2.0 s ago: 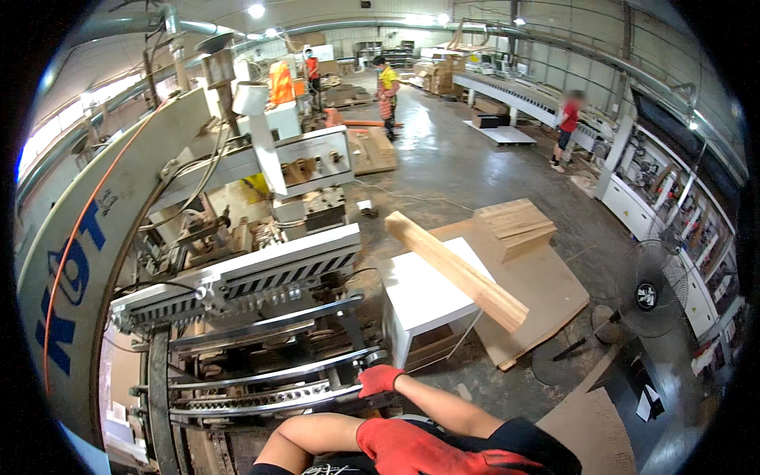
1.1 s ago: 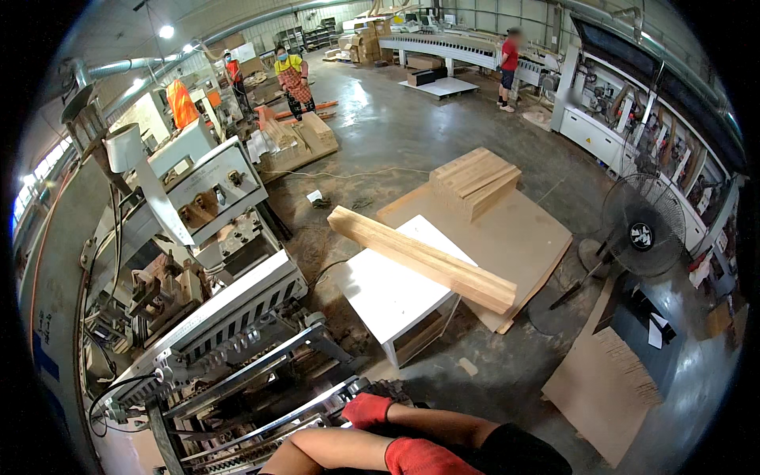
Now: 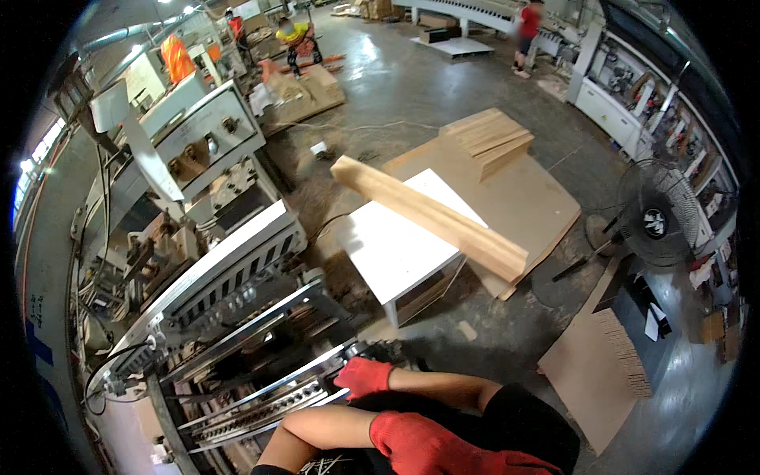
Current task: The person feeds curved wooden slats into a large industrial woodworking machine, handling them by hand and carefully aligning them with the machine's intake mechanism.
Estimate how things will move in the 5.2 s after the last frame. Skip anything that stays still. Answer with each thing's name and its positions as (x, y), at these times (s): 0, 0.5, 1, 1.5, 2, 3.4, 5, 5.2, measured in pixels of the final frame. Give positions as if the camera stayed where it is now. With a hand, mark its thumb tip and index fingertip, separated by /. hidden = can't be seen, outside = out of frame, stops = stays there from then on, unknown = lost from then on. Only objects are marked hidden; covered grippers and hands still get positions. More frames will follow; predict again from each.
long light wooden slat: hidden (424, 203) (416, 199) (374, 190) (240, 353) (223, 311) (210, 322) (217, 310)
left hand: (460, 461)/(486, 451) (331, 373)/(365, 359) (343, 360)/(347, 339) (344, 361)/(330, 332) (278, 352)/(284, 328) (184, 341)/(189, 320) (179, 359)/(183, 341) (185, 350)/(188, 331)
right hand: (351, 400)/(344, 384) (447, 242)/(455, 221) (462, 244)/(462, 223) (436, 267)/(444, 253) (373, 341)/(366, 325) (291, 266)/(293, 267) (301, 399)/(283, 393) (301, 392)/(283, 385)

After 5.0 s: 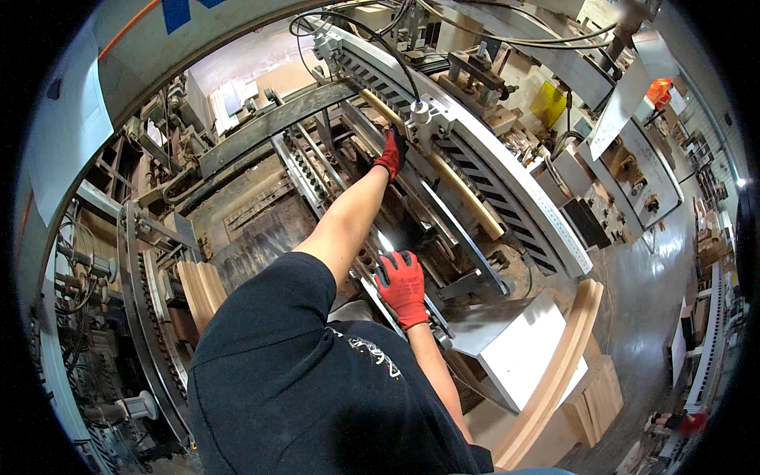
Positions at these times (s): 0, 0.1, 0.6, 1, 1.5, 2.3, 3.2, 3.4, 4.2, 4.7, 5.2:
long light wooden slat: (437, 163) (450, 170) (449, 166) (455, 174) (455, 174) (455, 174) (374, 178) (350, 183) (209, 277) (218, 318) (215, 316)
left hand: (384, 124)/(403, 126) (395, 130)/(414, 132) (393, 123)/(413, 131) (393, 200)/(388, 190) (398, 229)/(395, 216) (408, 230)/(405, 205) (375, 207)/(389, 222) (348, 223)/(369, 233) (253, 318)/(232, 318) (242, 336)/(227, 337) (269, 343)/(249, 340)
right hand: (378, 277)/(383, 257) (386, 276)/(392, 258) (380, 275)/(386, 259) (378, 273)/(388, 261) (396, 270)/(405, 274) (476, 241)/(486, 241) (431, 278)/(429, 283) (400, 292)/(409, 285) (412, 321)/(427, 303) (418, 317)/(432, 302) (417, 321)/(432, 306)

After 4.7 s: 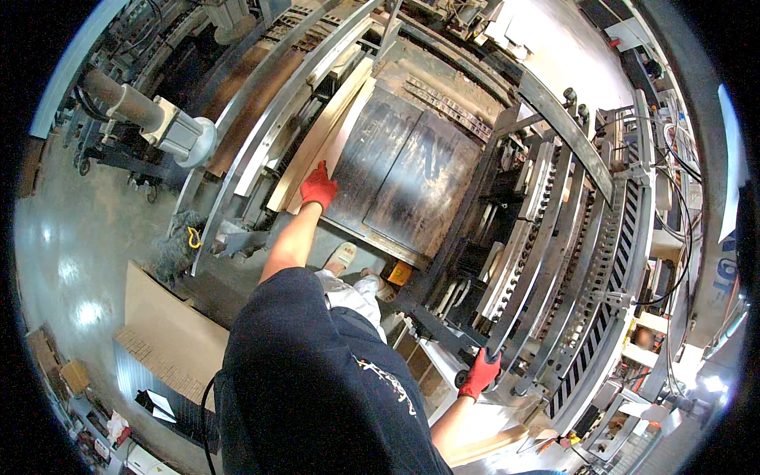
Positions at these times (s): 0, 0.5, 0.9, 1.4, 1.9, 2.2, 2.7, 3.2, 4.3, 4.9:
long light wooden slat: hidden hidden hidden (478, 460) (464, 456) (489, 466) (583, 351) (602, 327) (606, 317) (605, 325)
left hand: (335, 180)/(320, 162) (349, 213)/(337, 190) (465, 272)/(484, 247) (511, 340)/(534, 339) (503, 341)/(524, 342) (513, 362)/(533, 361) (542, 402)/(560, 385) (587, 242)/(585, 251) (596, 238)/(586, 238) (597, 238)/(584, 247)
right hand: (483, 349)/(495, 349) (479, 349)/(492, 351) (476, 338)/(492, 340) (462, 449)/(460, 460) (440, 460)/(442, 469) (450, 462)/(450, 464) (493, 410)/(505, 419) (529, 357)/(542, 365) (540, 339)/(551, 350) (512, 312)/(527, 311)

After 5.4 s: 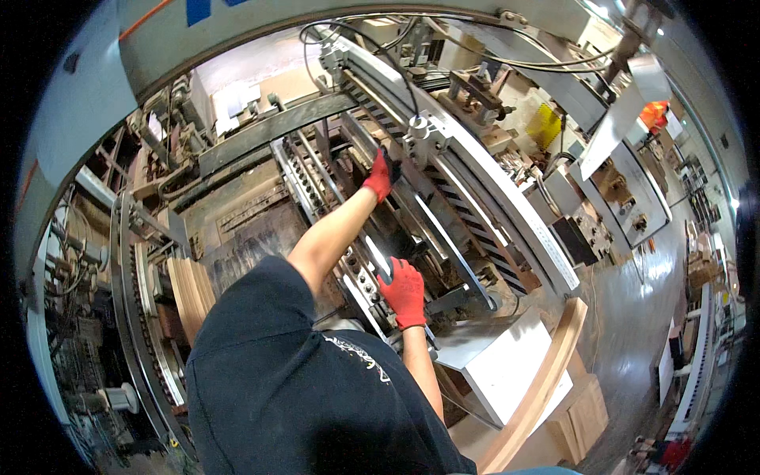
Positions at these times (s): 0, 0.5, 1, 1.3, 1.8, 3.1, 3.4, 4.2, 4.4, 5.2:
long light wooden slat: (439, 173) (439, 173) (439, 173) (439, 173) (439, 173) (150, 255) (146, 277) (173, 321) (171, 320) hidden
left hand: (385, 151)/(388, 156) (391, 244)/(393, 226) (390, 243)/(391, 220) (380, 256)/(375, 217) (407, 225)/(414, 219) (231, 284)/(240, 271) (223, 314)/(204, 311) (224, 351)/(207, 351) (239, 343)/(218, 342) (365, 273)/(364, 241)
right hand: (382, 278)/(395, 261) (386, 279)/(401, 263) (388, 277)/(401, 261) (426, 266)/(435, 257) (474, 254)/(484, 252) (409, 320)/(418, 314) (425, 329)/(436, 326) (420, 336)/(438, 333) (417, 338)/(433, 337) (477, 394)/(490, 398)

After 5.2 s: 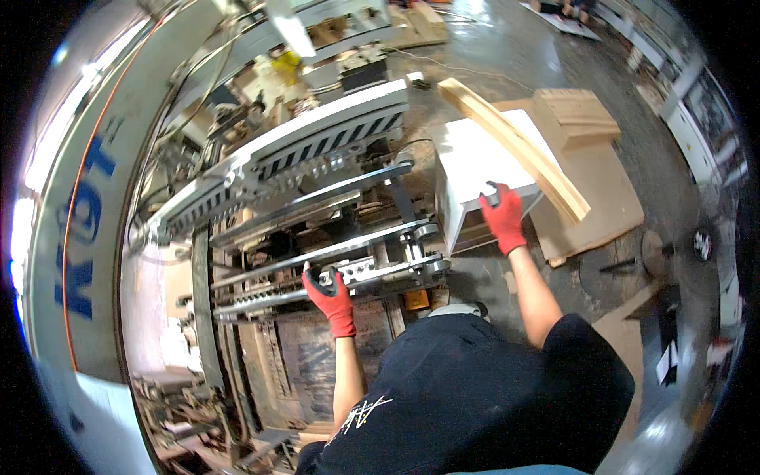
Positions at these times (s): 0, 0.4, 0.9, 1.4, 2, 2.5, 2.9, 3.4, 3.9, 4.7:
long light wooden slat: hidden hidden hidden hidden (490, 138) (420, 77) (300, 222) (277, 203) (283, 192) (264, 199)
stack of wooden slats: (518, 145) (514, 148) (505, 152) (480, 155) stops
left hand: (336, 274)/(306, 267) (327, 258)/(305, 254) (330, 262)/(301, 259) (331, 263)/(308, 258) (334, 259)/(311, 251) (404, 218)/(372, 180) (326, 213)/(328, 208) (227, 225)/(242, 219) (233, 207)/(246, 193) (236, 217)/(239, 212)
right hand: (482, 199)/(490, 187) (565, 208)/(553, 209) (557, 214)/(545, 208) (525, 206)/(512, 204) (516, 175)/(526, 164) (467, 189)/(463, 177) (435, 212)/(430, 185) (356, 183)/(348, 163) (366, 173)/(366, 156) (352, 180)/(354, 163)

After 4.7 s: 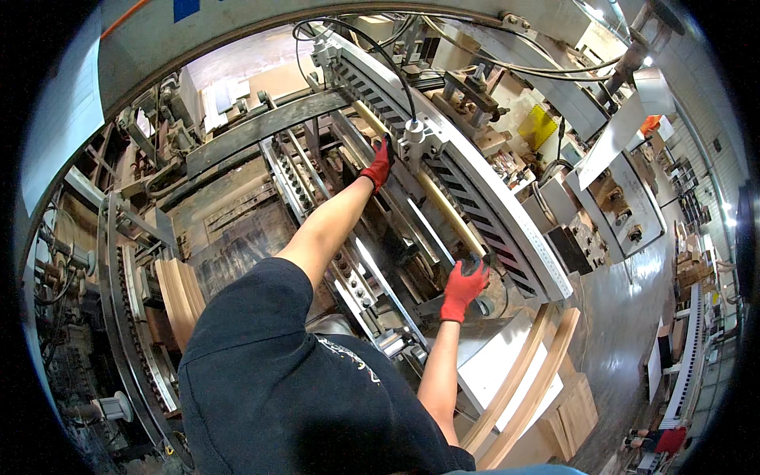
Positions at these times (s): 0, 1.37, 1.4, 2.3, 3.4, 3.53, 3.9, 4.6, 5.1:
long light wooden slat: (424, 179) (458, 197) (458, 197) (458, 197) (347, 203) (322, 201) (224, 205) (190, 318) (192, 322)
left hand: (396, 145)/(402, 146) (381, 245)/(375, 216) (381, 248)/(377, 221) (377, 242)/(374, 223) (333, 240)/(361, 256) (302, 243)/(338, 251) (228, 267)/(243, 254) (221, 343)/(207, 344) (230, 343)/(210, 339)
right hand: (463, 269)/(481, 266) (377, 282)/(394, 266) (378, 282)/(395, 266) (473, 266)/(482, 264) (384, 321)/(396, 311) (382, 327)/(393, 316) (389, 320)/(398, 314) (402, 314)/(409, 311) (403, 319)/(411, 315)

